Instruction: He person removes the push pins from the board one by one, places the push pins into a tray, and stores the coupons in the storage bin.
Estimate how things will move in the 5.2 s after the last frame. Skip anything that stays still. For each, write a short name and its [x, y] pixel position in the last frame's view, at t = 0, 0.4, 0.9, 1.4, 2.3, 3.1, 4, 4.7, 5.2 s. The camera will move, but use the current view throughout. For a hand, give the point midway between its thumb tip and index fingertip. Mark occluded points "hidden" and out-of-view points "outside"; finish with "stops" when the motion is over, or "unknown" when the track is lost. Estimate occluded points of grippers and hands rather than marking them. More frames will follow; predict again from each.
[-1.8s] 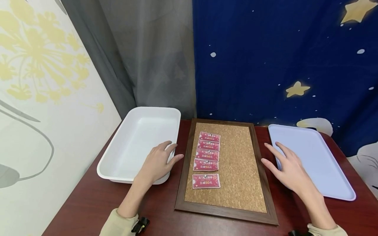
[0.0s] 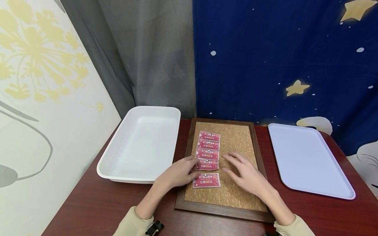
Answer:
pink coupon: [206, 180] [206, 180] [205, 181] [204, 182] [203, 182] [203, 181] [205, 174] [196, 155] [185, 144]
silver push pin: [206, 176] [206, 176] [206, 176] [205, 175] [204, 174] [205, 173] [224, 153] [253, 147] [273, 144]
left hand: [197, 171] [196, 175] [195, 176] [194, 176] [194, 177] [194, 177] [195, 171] [183, 155] [170, 146]
right hand: [220, 163] [211, 166] [204, 175] [202, 177] [202, 176] [203, 177] [221, 155] [251, 149] [273, 145]

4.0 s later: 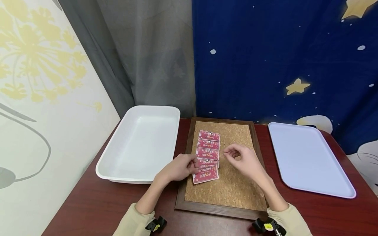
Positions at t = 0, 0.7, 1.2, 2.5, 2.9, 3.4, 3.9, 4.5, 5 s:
pink coupon: [206, 174] [196, 154] [185, 144] [154, 139] [151, 141] [149, 146] stops
silver push pin: [224, 153] [253, 147] [274, 143] hidden hidden hidden hidden [317, 162] [317, 162]
left hand: [195, 171] [183, 155] [169, 146] [140, 142] [135, 144] [134, 150] [134, 150] [139, 146] [147, 143]
right hand: [221, 155] [252, 149] [274, 144] [309, 156] [315, 161] [321, 164] [321, 164] [320, 161] [309, 153]

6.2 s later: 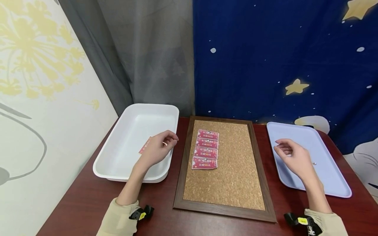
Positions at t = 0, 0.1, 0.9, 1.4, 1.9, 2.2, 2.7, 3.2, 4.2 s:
left hand: [173, 142] [176, 143] [194, 154] [194, 160] stops
right hand: [273, 146] [270, 146] [243, 147] [230, 150] [214, 153] [207, 156] [203, 160] stops

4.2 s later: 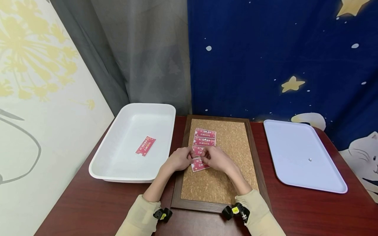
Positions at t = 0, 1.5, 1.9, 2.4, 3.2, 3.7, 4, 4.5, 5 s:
pink coupon: [201, 165] [200, 159] [196, 154] [185, 146] [165, 137] [157, 138] [153, 139] [148, 141] [148, 147]
silver push pin: [202, 157] [213, 149] [221, 146] [233, 142] [258, 146] [279, 149] [293, 150] hidden hidden
left hand: [190, 160] [188, 154] [184, 149] [171, 142] [150, 136] [142, 137] [138, 137] [133, 141] [132, 147]
right hand: [199, 158] [210, 152] [219, 147] [231, 143] [257, 147] [278, 149] [292, 150] [311, 158] [314, 164]

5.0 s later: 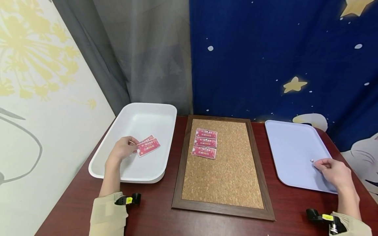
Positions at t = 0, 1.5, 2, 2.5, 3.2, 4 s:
left hand: [133, 147] [138, 138] [151, 137] [166, 138] [187, 142] [192, 147]
right hand: [316, 165] [309, 153] [289, 148] [271, 146] [243, 146] [222, 146]

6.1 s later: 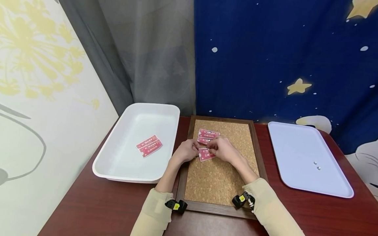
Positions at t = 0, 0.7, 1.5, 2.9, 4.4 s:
pink coupon: [207, 155] [206, 155] [205, 155] [207, 153] [200, 145]
silver push pin: [209, 149] [208, 149] [207, 150] [216, 146] [258, 145]
left hand: [195, 152] [195, 152] [194, 152] [194, 149] [185, 143]
right hand: [206, 150] [206, 149] [206, 151] [214, 146] [256, 146]

